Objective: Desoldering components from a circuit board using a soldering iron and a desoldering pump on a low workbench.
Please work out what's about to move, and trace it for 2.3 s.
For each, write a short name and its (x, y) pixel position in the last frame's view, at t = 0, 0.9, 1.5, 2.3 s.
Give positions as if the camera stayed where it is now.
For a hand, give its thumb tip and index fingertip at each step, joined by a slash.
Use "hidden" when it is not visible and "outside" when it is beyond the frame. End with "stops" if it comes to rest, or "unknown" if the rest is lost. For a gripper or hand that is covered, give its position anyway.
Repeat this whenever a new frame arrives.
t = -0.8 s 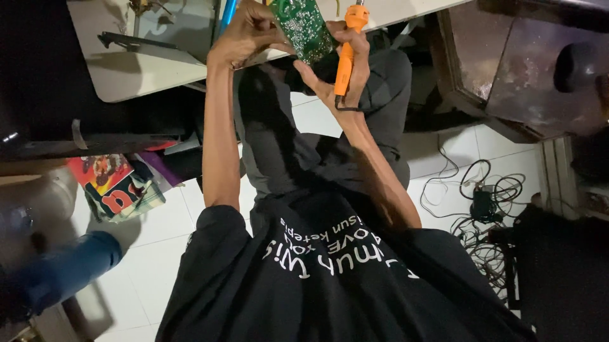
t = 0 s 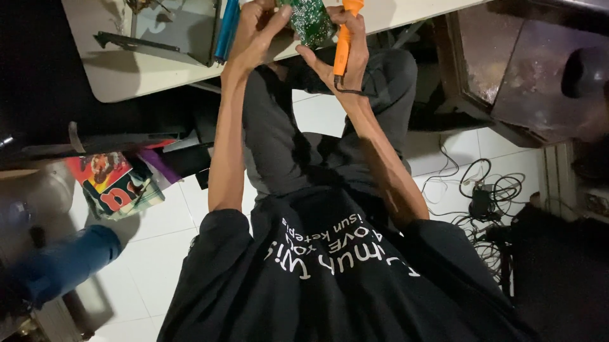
orange soldering iron: (345, 30) (395, 45) (381, 76) (366, 78)
left hand: (289, 15)/(294, 12) (294, 31)/(292, 17) stops
right hand: (298, 45)/(335, 21) (385, 54)/(409, 20) (383, 76)/(382, 67) (365, 80)/(367, 67)

